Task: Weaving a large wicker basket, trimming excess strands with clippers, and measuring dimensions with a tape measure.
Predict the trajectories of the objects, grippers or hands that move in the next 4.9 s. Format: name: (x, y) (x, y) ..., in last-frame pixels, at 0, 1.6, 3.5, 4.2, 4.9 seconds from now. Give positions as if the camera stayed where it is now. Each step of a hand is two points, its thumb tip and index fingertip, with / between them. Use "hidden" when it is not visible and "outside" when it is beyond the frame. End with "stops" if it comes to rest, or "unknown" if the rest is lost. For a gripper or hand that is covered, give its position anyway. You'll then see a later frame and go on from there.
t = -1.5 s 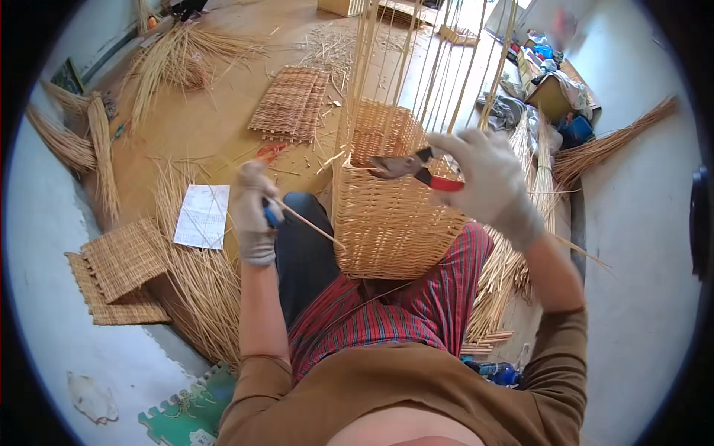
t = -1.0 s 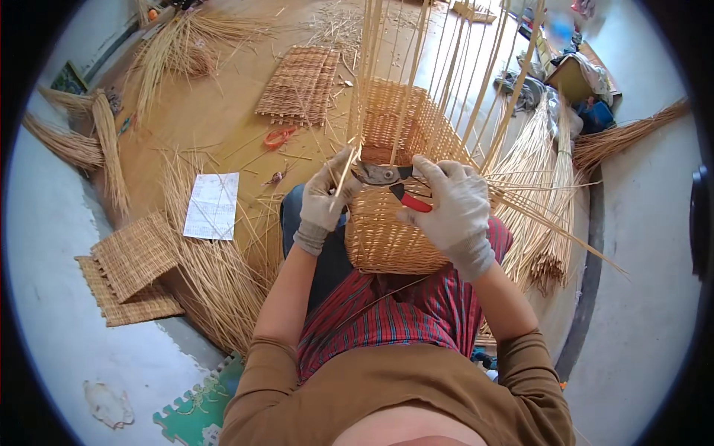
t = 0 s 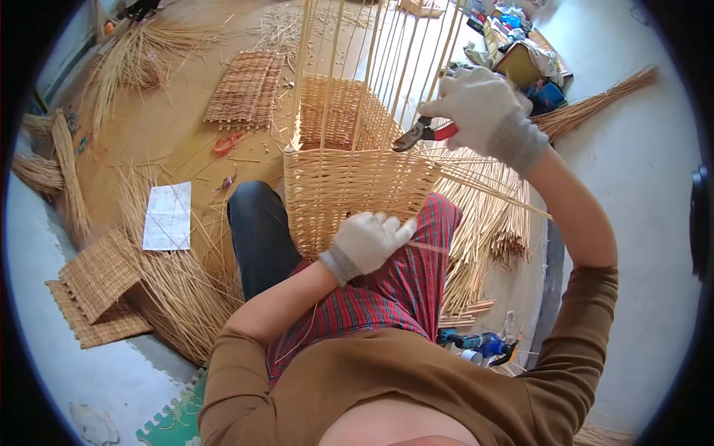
large wicker basket: (355, 178) (374, 192) (385, 180) (391, 178) (369, 183)
red-handled clippers: (422, 133) (446, 124) hidden hidden (458, 238)
left hand: (397, 235)/(418, 219) (346, 163)/(361, 140) (342, 222)/(339, 202) (302, 162)/(294, 161) (307, 202)/(301, 184)
right hand: (450, 134)/(429, 108) (477, 142)/(464, 112) (433, 247)/(430, 242) (457, 211)/(465, 200) (349, 244)/(339, 242)

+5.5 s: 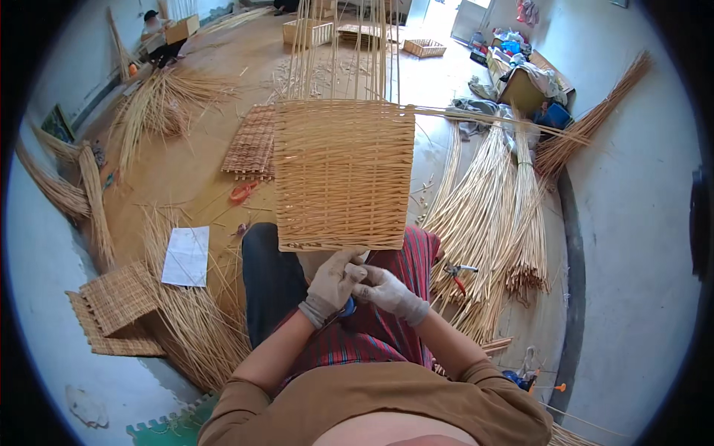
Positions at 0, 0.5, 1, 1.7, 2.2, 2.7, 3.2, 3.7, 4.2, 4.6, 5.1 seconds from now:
large wicker basket: (344, 175) (344, 175) (344, 175) (344, 175) (334, 224) (337, 221) (339, 222) (357, 217) (324, 229) (337, 223) (330, 213)
blue and white tape measure: (347, 306) (366, 256) (379, 283) (382, 297) (443, 230) (441, 171) (436, 187) (405, 262) (370, 331) stops
left hand: (361, 268)/(359, 251) (363, 217)/(372, 226) (370, 254)/(379, 257) (379, 280)/(381, 268) (263, 203)/(255, 184) (263, 178)/(263, 172) (259, 181)/(259, 173) (302, 178)/(298, 156) (391, 205)/(380, 179) (302, 176)/(289, 159) (253, 190)/(243, 170)
right hand: (354, 281)/(347, 280) (405, 238)/(400, 234) (408, 248)/(404, 243) (383, 265)/(376, 266) (429, 230)/(433, 233) (437, 172)/(444, 171) (438, 185)/(445, 188) (428, 240)/(429, 233) (378, 295)/(392, 265) (330, 298)/(352, 252) (290, 289)/(285, 257)

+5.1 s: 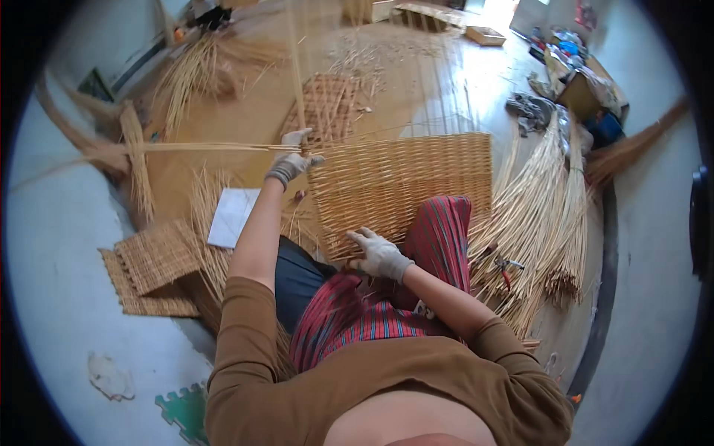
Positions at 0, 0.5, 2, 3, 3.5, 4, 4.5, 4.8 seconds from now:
left hand: (320, 157)/(310, 135) (313, 190)/(298, 179) (307, 185)/(299, 172) (334, 185)/(323, 175) (355, 167)/(351, 164) (389, 185)/(391, 154) (424, 180)/(427, 150) (425, 169)/(434, 145)
right hand: (352, 262)/(349, 229) (336, 247)/(333, 234) (370, 169)/(368, 167) (394, 151)/(394, 148) (376, 117)/(377, 99) (399, 117)/(399, 93) (438, 134)/(441, 119) (476, 143)/(480, 135)

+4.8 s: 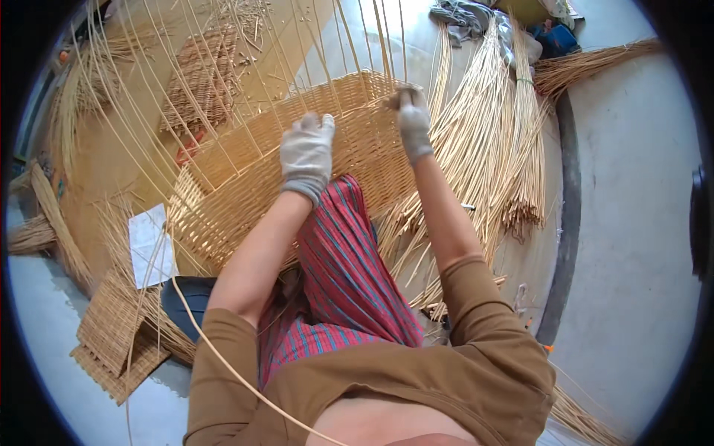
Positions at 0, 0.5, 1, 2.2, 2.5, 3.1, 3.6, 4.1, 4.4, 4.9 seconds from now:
large wicker basket: (292, 167) (299, 172) (290, 179) (279, 191) (275, 190) (277, 185) (278, 186) (286, 184) (286, 184) (292, 179)
left hand: (325, 140)/(331, 105) (362, 128)/(372, 96) (359, 143)/(373, 110) (182, 246)/(180, 232) (206, 244)/(192, 237) (227, 220)/(199, 188) (233, 213)/(211, 183) (267, 201)/(247, 165) (308, 176)/(297, 136) (350, 152)/(351, 115)
right hand: (396, 87)/(401, 74) (392, 71)/(401, 45) (389, 105)/(395, 90) (203, 294)/(183, 296) (248, 165)/(247, 164) (177, 127)/(170, 106) (292, 130)/(289, 124) (267, 91)/(268, 51) (320, 90)/(317, 71) (367, 95)/(356, 68)

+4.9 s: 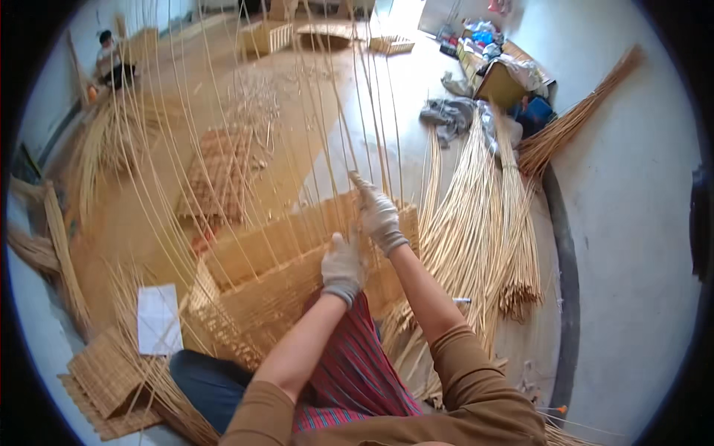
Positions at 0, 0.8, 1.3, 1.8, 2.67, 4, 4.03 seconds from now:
large wicker basket: (301, 277) (303, 272) (284, 270) (275, 265) (252, 292) (277, 278) (273, 284)
left hand: (354, 254)/(354, 221) (195, 313)/(179, 307) (191, 293)/(183, 288) (199, 289)/(190, 289) (182, 290)/(170, 283) (191, 267)/(185, 263) (186, 273)/(180, 268)
right hand: (369, 202)/(359, 178) (405, 254)/(412, 251) (194, 304)/(181, 286) (239, 297)/(223, 272) (201, 289)/(187, 270) (194, 227)/(180, 207) (189, 221)/(174, 198)

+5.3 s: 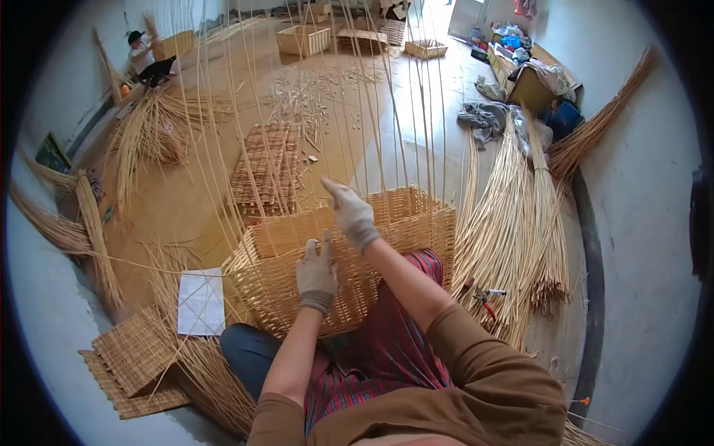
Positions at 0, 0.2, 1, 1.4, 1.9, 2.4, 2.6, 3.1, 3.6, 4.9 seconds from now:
large wicker basket: (340, 259) (341, 261) (340, 266) (347, 263) (326, 272) (331, 263) (331, 263) (331, 263) (331, 263) (335, 258)
left hand: (333, 264)/(326, 231) (330, 268)/(324, 233) (373, 256)/(371, 223) (372, 244)/(381, 213) (406, 251)/(404, 227) (217, 287)/(208, 282) (233, 284)/(223, 275) (231, 274)/(227, 264) (228, 268)/(222, 261) (269, 277)/(257, 243)
right hand: (342, 202)/(332, 180) (347, 207)/(345, 174) (396, 193)/(393, 185) (433, 205)/(437, 184) (415, 204)/(412, 182) (242, 275)/(229, 260) (217, 276)/(208, 265) (213, 278)/(209, 273) (201, 287)/(195, 280) (280, 215)/(279, 208)

